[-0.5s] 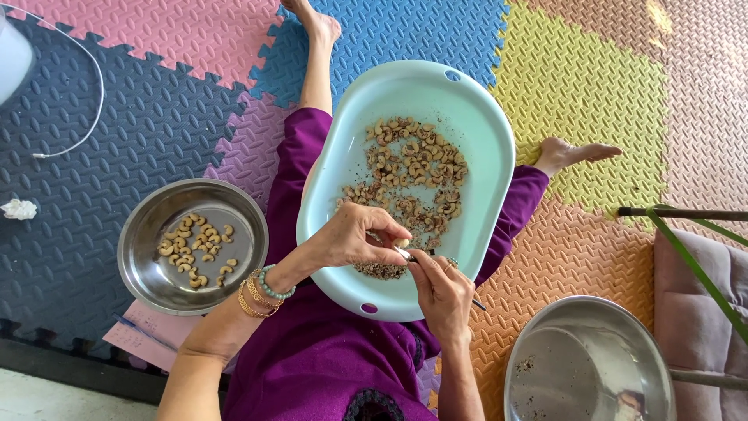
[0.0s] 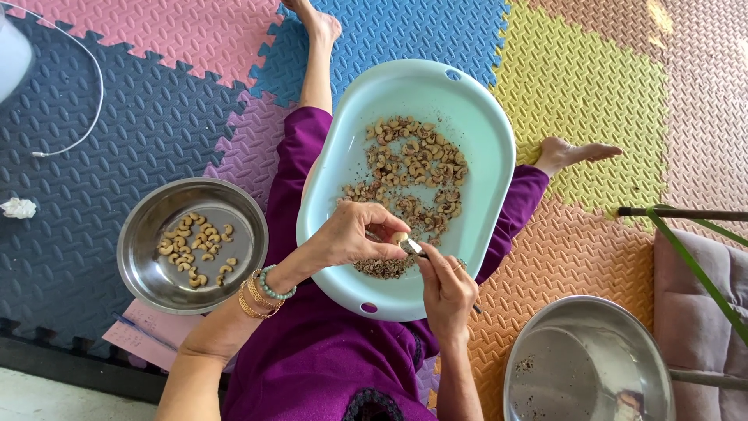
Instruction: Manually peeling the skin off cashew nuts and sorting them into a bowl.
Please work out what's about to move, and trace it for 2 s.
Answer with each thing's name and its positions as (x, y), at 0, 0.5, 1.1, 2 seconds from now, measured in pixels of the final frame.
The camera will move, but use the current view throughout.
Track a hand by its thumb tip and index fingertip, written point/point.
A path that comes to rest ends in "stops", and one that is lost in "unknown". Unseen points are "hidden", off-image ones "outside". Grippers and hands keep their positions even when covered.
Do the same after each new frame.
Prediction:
small dark-handled peeling knife: (442, 275) (443, 279) (456, 283) (438, 268)
left hand: (402, 257)/(406, 229) (402, 257)/(407, 229) (402, 259)/(402, 238) (392, 236)/(407, 220)

